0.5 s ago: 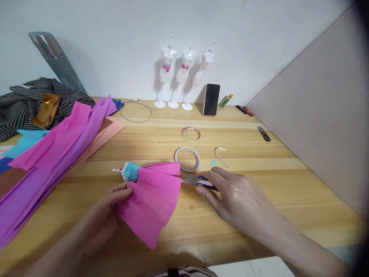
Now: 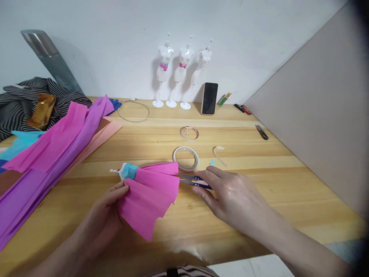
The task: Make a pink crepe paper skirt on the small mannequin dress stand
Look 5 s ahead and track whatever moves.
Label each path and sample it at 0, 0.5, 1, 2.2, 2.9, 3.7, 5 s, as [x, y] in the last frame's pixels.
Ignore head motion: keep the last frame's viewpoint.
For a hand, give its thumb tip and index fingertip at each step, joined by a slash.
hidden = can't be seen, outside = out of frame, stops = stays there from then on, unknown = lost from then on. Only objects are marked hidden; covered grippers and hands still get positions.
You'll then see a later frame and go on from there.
pink crepe paper piece: [149, 202] [151, 204] [152, 207] [158, 211] stops
blue thread snips: [195, 181] [190, 176] [189, 175] [188, 171] [187, 171] [186, 171] [180, 169]
left hand: [132, 188]/[136, 180] [136, 189]/[138, 182] [138, 191]/[141, 185] [150, 208]/[150, 205] [148, 209]/[150, 205] [148, 209]/[152, 204] [146, 212]/[151, 205]
right hand: [195, 183]/[196, 179] [189, 180]/[189, 172] [189, 178]/[188, 172] [186, 176]/[191, 175] [184, 174]/[190, 175] [184, 172]/[189, 175] [182, 172]/[174, 168]

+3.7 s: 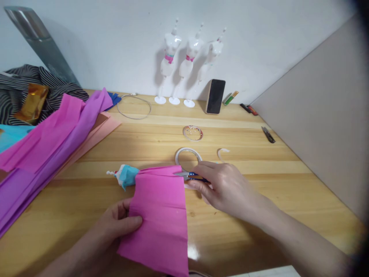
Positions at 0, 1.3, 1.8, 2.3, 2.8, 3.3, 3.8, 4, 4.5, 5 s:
pink crepe paper piece: [159, 222] [157, 223] [159, 220] [160, 203] [160, 203] stops
blue thread snips: [190, 176] [184, 174] [183, 174] [182, 174] [181, 172] [181, 171] [181, 171] [181, 170] stops
left hand: [148, 220]/[152, 212] [145, 224]/[151, 213] [144, 217]/[149, 219] unknown
right hand: [188, 178]/[194, 180] [186, 178]/[177, 172] [185, 178]/[176, 173] [184, 177]/[175, 172] [183, 175]/[176, 175] [184, 174]/[176, 172] [183, 174]/[176, 173] [182, 174]/[175, 172] [184, 173]/[175, 172] [180, 174]/[176, 173]

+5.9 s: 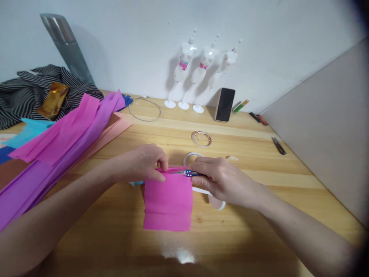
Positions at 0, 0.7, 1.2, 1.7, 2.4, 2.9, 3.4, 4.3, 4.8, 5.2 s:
pink crepe paper piece: [168, 202] [166, 203] [168, 202] [169, 200] [169, 200] [174, 194] [178, 189] [173, 146] [168, 139] [168, 138]
blue thread snips: [188, 173] [184, 173] [184, 173] [185, 173] [186, 172] [188, 173] [187, 173] [191, 166] [198, 157] hidden
left hand: [161, 176]/[163, 176] [158, 176]/[157, 178] [159, 176]/[157, 177] [154, 165]/[154, 165] [142, 167]/[145, 168] unknown
right hand: [190, 177]/[186, 178] [186, 179]/[183, 176] [187, 177]/[185, 179] [188, 175]/[187, 181] [191, 175]/[189, 181] [192, 175]/[182, 180] [190, 177]/[184, 181] [188, 171]/[190, 177] [199, 164]/[198, 171] unknown

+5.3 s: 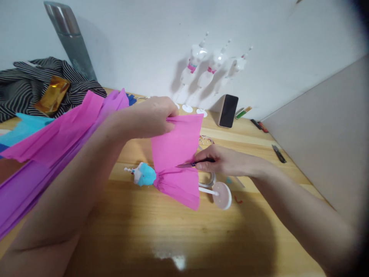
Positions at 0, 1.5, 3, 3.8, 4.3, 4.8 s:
blue thread snips: hidden [185, 164] [180, 162] [179, 164] [178, 163] [176, 161]

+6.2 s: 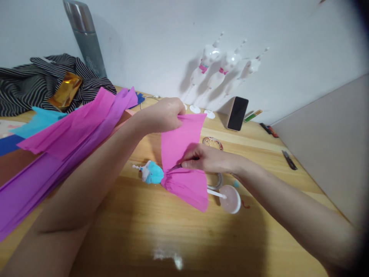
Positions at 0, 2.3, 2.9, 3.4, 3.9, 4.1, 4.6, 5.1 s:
small mannequin stand with blue bodice and pink skirt: [163, 177] [163, 177] [169, 178] [182, 136] [185, 115] [179, 116] [184, 124] [181, 128]
pink crepe paper piece: [181, 139] [178, 107] [184, 137] [162, 121] [191, 163] hidden hidden hidden
blue thread snips: [182, 163] hidden [216, 197] [217, 181] [186, 158] [183, 160] [182, 163] [182, 163]
left hand: [173, 125]/[174, 126] [164, 98]/[163, 104] [160, 120]/[159, 126] [149, 95]/[148, 100] unknown

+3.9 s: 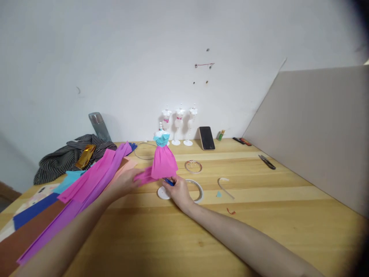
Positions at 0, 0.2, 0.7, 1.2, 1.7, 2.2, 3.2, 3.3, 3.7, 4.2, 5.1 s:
small mannequin stand with blue bodice and pink skirt: [163, 152] [159, 154] [160, 158] [159, 161] [151, 158] [159, 158] [145, 160] [148, 162] [163, 175] [164, 181] [161, 184]
blue thread snips: [169, 182] [168, 184] [168, 187] [168, 187] [167, 187] [161, 184] [187, 184] [187, 168] [189, 163] [189, 162] [176, 173]
right hand: [163, 182]/[162, 182] [161, 184]/[162, 184] [160, 187]/[165, 189] [161, 187]/[164, 187] [166, 190]/[163, 181] [158, 184]/[163, 183] [174, 188]/[172, 192] [176, 172]/[174, 180] [179, 165]/[179, 169] [180, 168]/[180, 169] [185, 176]/[181, 176]

